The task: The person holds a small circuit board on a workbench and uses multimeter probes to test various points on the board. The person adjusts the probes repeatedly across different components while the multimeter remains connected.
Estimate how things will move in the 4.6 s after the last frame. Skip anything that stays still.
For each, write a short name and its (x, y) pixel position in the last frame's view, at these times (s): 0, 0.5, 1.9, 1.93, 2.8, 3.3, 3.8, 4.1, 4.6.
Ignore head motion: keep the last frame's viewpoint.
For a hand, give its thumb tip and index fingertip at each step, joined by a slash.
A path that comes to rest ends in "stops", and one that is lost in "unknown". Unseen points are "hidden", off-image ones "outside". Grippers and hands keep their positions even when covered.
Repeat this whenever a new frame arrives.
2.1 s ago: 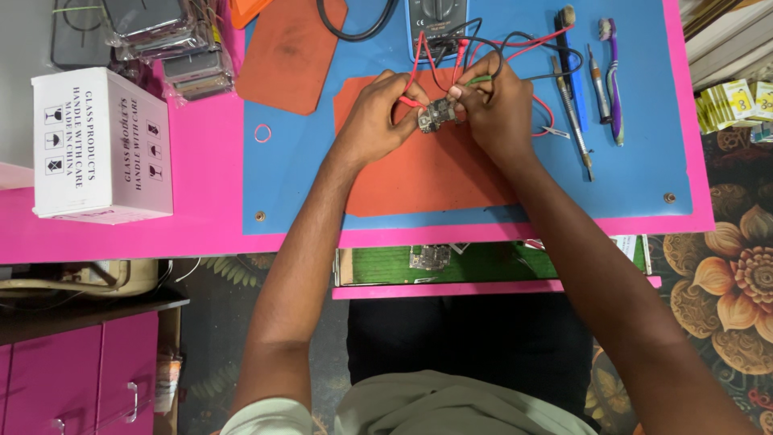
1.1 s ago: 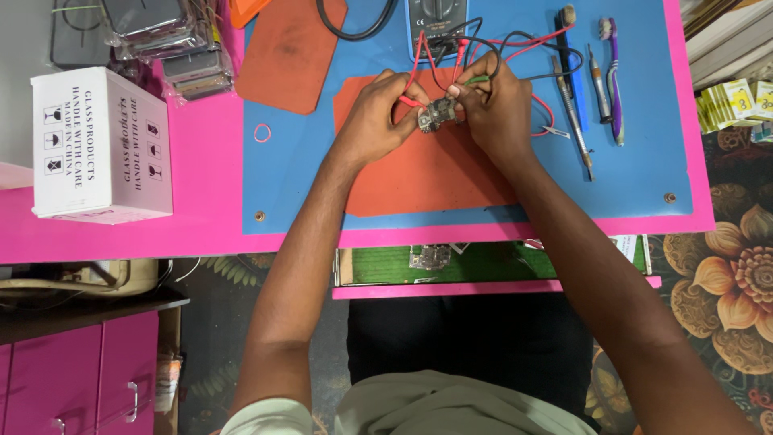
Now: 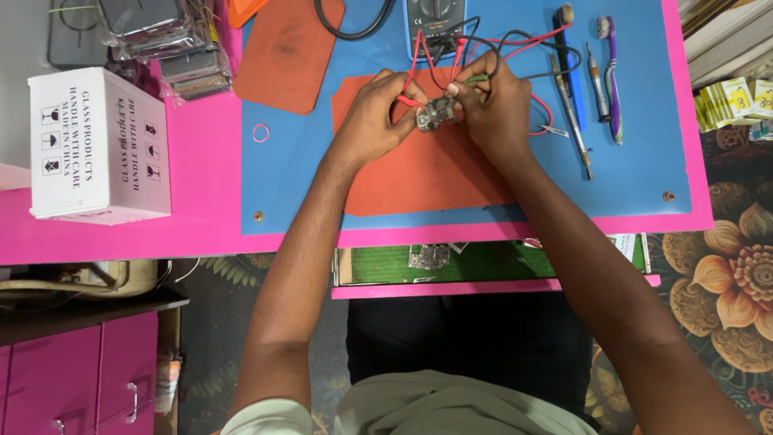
red multimeter probe: (409, 100) (410, 101) (408, 102) (408, 102) (418, 86) stops
left hand: (419, 115)/(417, 103) (420, 114)/(418, 103) (418, 115)/(417, 105) (418, 115)/(417, 104) (428, 91)/(431, 84) (427, 93)/(433, 88) stops

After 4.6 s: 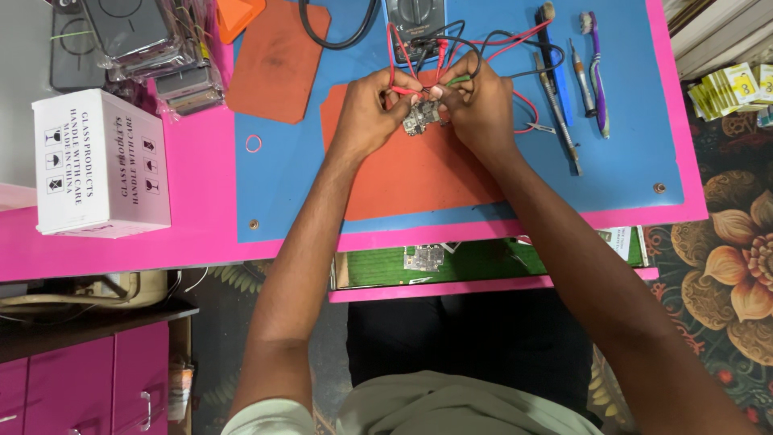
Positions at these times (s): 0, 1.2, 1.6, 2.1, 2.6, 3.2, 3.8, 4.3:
left hand: (414, 98)/(418, 92) (412, 100)/(416, 93) (416, 100)/(417, 94) (414, 101)/(417, 95) (414, 98)/(416, 92) (408, 90)/(410, 82) (404, 87)/(405, 79) (405, 85)/(403, 61)

